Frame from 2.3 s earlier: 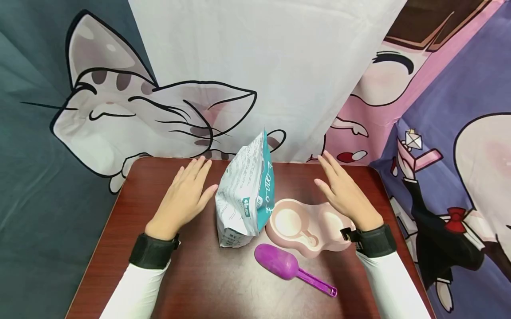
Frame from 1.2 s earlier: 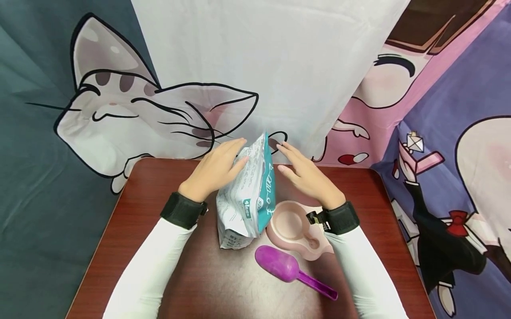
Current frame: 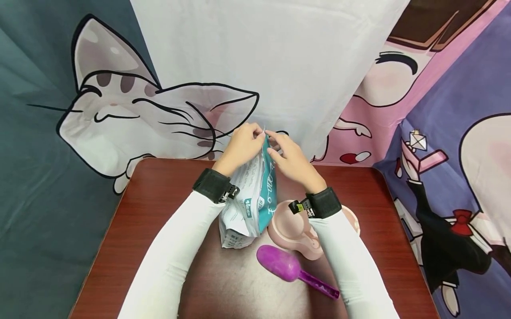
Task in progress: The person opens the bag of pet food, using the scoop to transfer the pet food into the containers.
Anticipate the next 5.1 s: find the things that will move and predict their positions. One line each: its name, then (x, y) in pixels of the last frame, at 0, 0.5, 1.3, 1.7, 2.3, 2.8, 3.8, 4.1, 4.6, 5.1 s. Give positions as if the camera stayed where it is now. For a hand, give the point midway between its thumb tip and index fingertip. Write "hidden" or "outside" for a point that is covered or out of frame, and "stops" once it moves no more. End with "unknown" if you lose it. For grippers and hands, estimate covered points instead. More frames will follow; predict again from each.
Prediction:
left hand: (258, 135) (255, 136) (254, 138) (255, 137) (257, 139) (257, 140) (258, 151) (253, 150) (253, 154) (250, 159)
right hand: (260, 140) (262, 138) (260, 138) (259, 137) (261, 137) (259, 147) (260, 153) (262, 154) (261, 156) (261, 161)

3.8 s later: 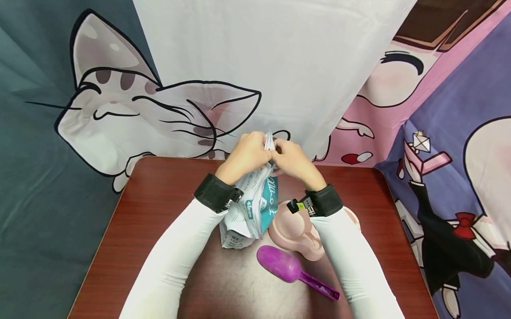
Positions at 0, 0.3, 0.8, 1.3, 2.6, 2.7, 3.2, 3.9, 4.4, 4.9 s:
left hand: (260, 151) (255, 150) (255, 154) (251, 159) unknown
right hand: (262, 153) (264, 154) (263, 156) (263, 161) (275, 169) (278, 170) (288, 170) (283, 170) (288, 173) (286, 166)

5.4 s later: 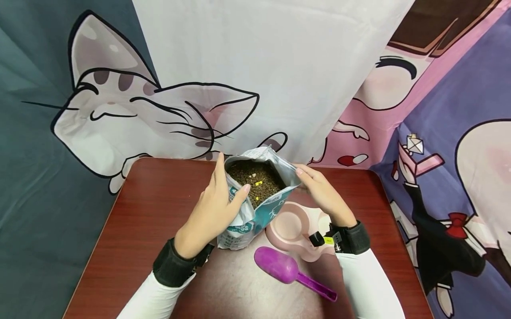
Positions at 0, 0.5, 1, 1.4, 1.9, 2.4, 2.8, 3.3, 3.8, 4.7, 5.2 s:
white and teal pet food bag: (255, 196) (255, 196) (244, 195) (212, 186) (210, 190) stops
left hand: (229, 167) (225, 160) (215, 157) (197, 153) (214, 175) (219, 187) (219, 183) (218, 175) (217, 173) (213, 169) (213, 170)
right hand: (284, 169) (282, 181) (269, 184) (236, 197) (239, 208) (245, 215) (248, 214) (289, 227) (313, 240) (300, 283) (298, 284)

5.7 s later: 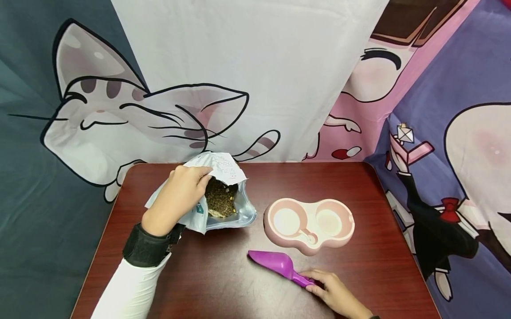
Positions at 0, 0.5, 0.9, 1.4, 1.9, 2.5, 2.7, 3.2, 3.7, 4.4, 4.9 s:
purple plastic scoop: (283, 269) (289, 265) (291, 261) (291, 261) (291, 261) (288, 261) (287, 259) (291, 245) (290, 232) (265, 222) (259, 217)
right hand: (296, 281) (298, 274) (305, 266) (309, 265) (297, 275) (292, 270) (291, 271) (292, 259) (294, 245) (275, 235) (269, 226)

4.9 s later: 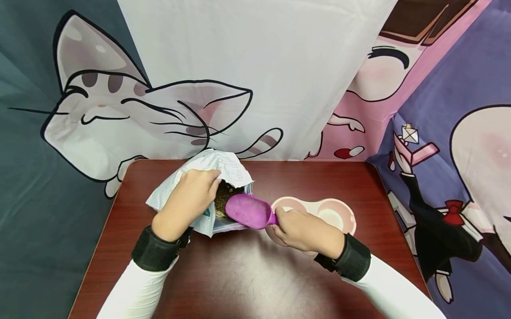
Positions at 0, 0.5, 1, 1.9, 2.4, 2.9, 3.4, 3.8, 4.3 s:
purple plastic scoop: (262, 216) (255, 213) (248, 210) (241, 210) (240, 210) (245, 211) (247, 213) (247, 213) (266, 215)
right hand: (271, 226) (262, 223) (254, 220) (241, 217) (240, 219) (247, 223) (249, 224) (251, 225) (272, 228)

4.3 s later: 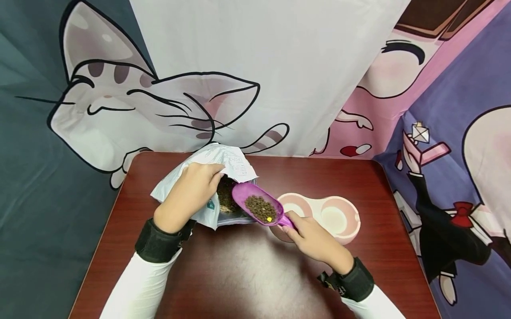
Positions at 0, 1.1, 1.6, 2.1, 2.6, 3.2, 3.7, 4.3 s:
purple plastic scoop: (271, 212) (324, 219) (322, 219) (321, 214) (324, 208) (320, 209) (306, 219) (283, 217)
right hand: (276, 225) (331, 231) (330, 228) (329, 224) (336, 215) (329, 218) (312, 228) (288, 224)

